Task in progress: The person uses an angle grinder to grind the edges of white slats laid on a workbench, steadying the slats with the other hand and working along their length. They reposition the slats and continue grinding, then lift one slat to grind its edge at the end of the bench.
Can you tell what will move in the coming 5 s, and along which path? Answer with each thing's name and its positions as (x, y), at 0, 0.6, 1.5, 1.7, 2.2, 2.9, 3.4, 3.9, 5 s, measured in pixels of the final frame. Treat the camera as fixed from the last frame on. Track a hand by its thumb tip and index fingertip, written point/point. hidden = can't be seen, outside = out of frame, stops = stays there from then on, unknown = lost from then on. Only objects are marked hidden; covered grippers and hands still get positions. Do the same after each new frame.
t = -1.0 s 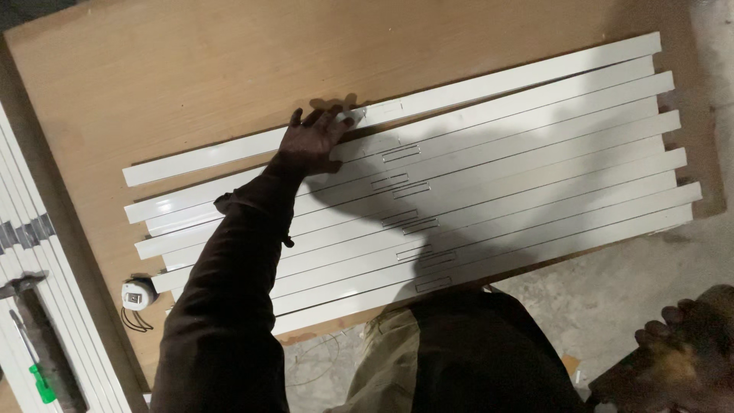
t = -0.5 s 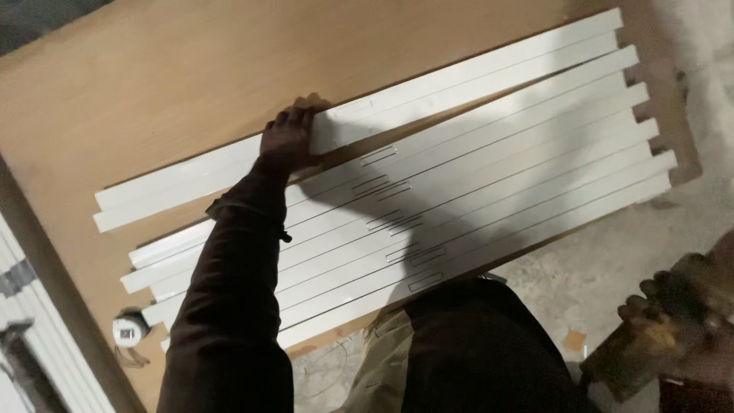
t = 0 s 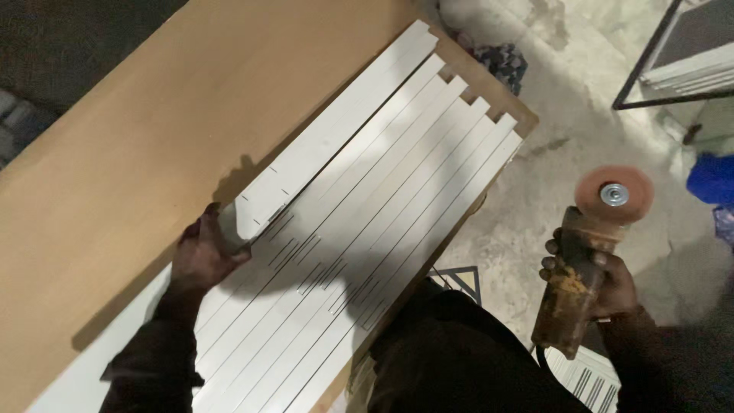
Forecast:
pair of white slats: (259, 208) (324, 237) (285, 248) (301, 255) (296, 254) (327, 253) (344, 253) stops
yellow angle grinder: (583, 264) (595, 293) (662, 303) (696, 281) (572, 203) (354, 258) stops
left hand: (253, 249)/(216, 202) (302, 275)/(294, 226) (379, 293)/(388, 268) (416, 291)/(424, 271) (410, 300)/(416, 287) (407, 326)/(408, 273) (408, 314)/(411, 274) (413, 316)/(410, 275) (412, 319)/(413, 271)
right hand: (600, 257)/(559, 233) (608, 290)/(574, 258) (644, 306)/(625, 293) (645, 306)/(633, 294) (553, 222)/(548, 205) (347, 268)/(340, 260) (350, 273)/(345, 264) stops

